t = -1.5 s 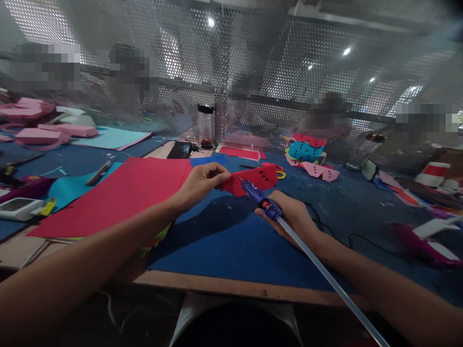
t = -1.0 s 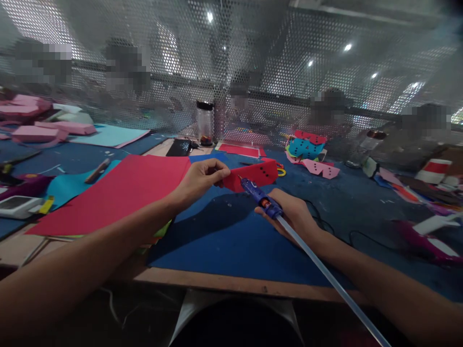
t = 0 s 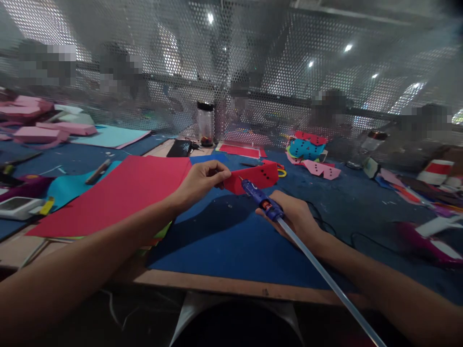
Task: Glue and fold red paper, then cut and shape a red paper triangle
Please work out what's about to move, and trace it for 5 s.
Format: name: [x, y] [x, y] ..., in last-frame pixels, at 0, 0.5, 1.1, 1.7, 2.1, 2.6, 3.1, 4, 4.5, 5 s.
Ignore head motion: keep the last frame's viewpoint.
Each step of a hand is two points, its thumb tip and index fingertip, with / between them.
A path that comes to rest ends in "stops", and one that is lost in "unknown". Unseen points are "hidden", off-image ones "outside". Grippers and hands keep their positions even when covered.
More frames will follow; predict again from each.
red paper cutout with black dots: [251, 175] [251, 175] [251, 175] [251, 176] [250, 175] [251, 176] [248, 175] [223, 149] [208, 149] [198, 147]
blue hot glue gun: [263, 200] [262, 201] [264, 200] [264, 199] [265, 199] [264, 201] [268, 196] [272, 186] [261, 169] [257, 173]
left hand: [233, 172]/[229, 177] [232, 172]/[229, 176] [233, 173]/[229, 177] [233, 172]/[229, 177] [233, 171]/[228, 176] [234, 172]/[228, 177] [231, 171]/[227, 176] [208, 151]/[204, 154] [192, 153]/[190, 155] [183, 153]/[182, 153]
right hand: [261, 210]/[269, 212] [261, 212]/[270, 212] [260, 211]/[269, 211] [261, 211]/[270, 212] [260, 210]/[271, 211] [261, 212]/[269, 212] [262, 209]/[274, 211] [265, 198]/[278, 206] [254, 179]/[261, 186] [252, 181]/[256, 186]

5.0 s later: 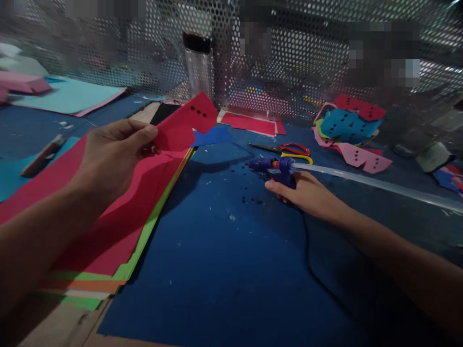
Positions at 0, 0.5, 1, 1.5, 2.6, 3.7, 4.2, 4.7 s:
red paper cutout with black dots: [184, 123] [182, 124] [186, 128] [187, 129] [230, 181] [234, 187] stops
blue hot glue gun: [276, 170] [270, 173] [269, 172] [271, 170] [260, 223] [254, 221] [257, 223] [257, 224]
left hand: [158, 134]/[157, 135] [158, 134]/[159, 135] [162, 136]/[162, 136] [162, 136]/[162, 139] [202, 176]/[199, 180] [205, 181]/[204, 183] stops
right hand: [267, 185]/[271, 187] [264, 183]/[262, 178] [263, 182]/[260, 176] [263, 181]/[265, 182] [256, 246]/[261, 235] [260, 241]/[257, 233] stops

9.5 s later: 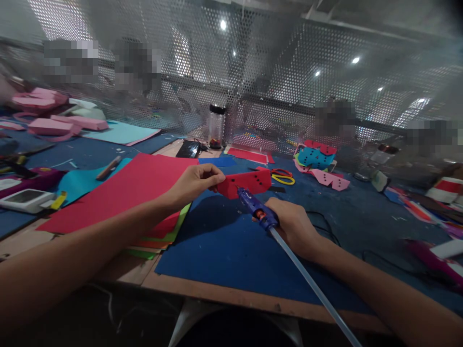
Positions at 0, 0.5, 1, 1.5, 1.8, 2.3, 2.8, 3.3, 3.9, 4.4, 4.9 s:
red paper cutout with black dots: [244, 183] [243, 183] [244, 183] [243, 183] [243, 183] [242, 179] [220, 154] [204, 153] [205, 156] [206, 160] [241, 172]
blue hot glue gun: [258, 209] [258, 209] [258, 210] [258, 210] [258, 210] [264, 203] [276, 183] [259, 179] [258, 180] [262, 177] [276, 190]
left hand: [226, 177]/[223, 181] [226, 177]/[223, 181] [226, 177]/[223, 181] [226, 177]/[223, 181] [226, 177]/[223, 181] [225, 175]/[222, 180] [203, 156]/[202, 160] [189, 156]/[188, 157] [191, 157]/[190, 158] [192, 160]/[191, 163] [226, 170]/[223, 175]
right hand: [262, 222]/[264, 219] [262, 222]/[265, 219] [262, 223]/[265, 220] [261, 223]/[265, 220] [261, 223]/[265, 220] [260, 214]/[268, 215] [267, 196]/[274, 203] [254, 187]/[260, 196] [254, 188]/[251, 187] [257, 188]/[255, 187] [268, 204]/[273, 208]

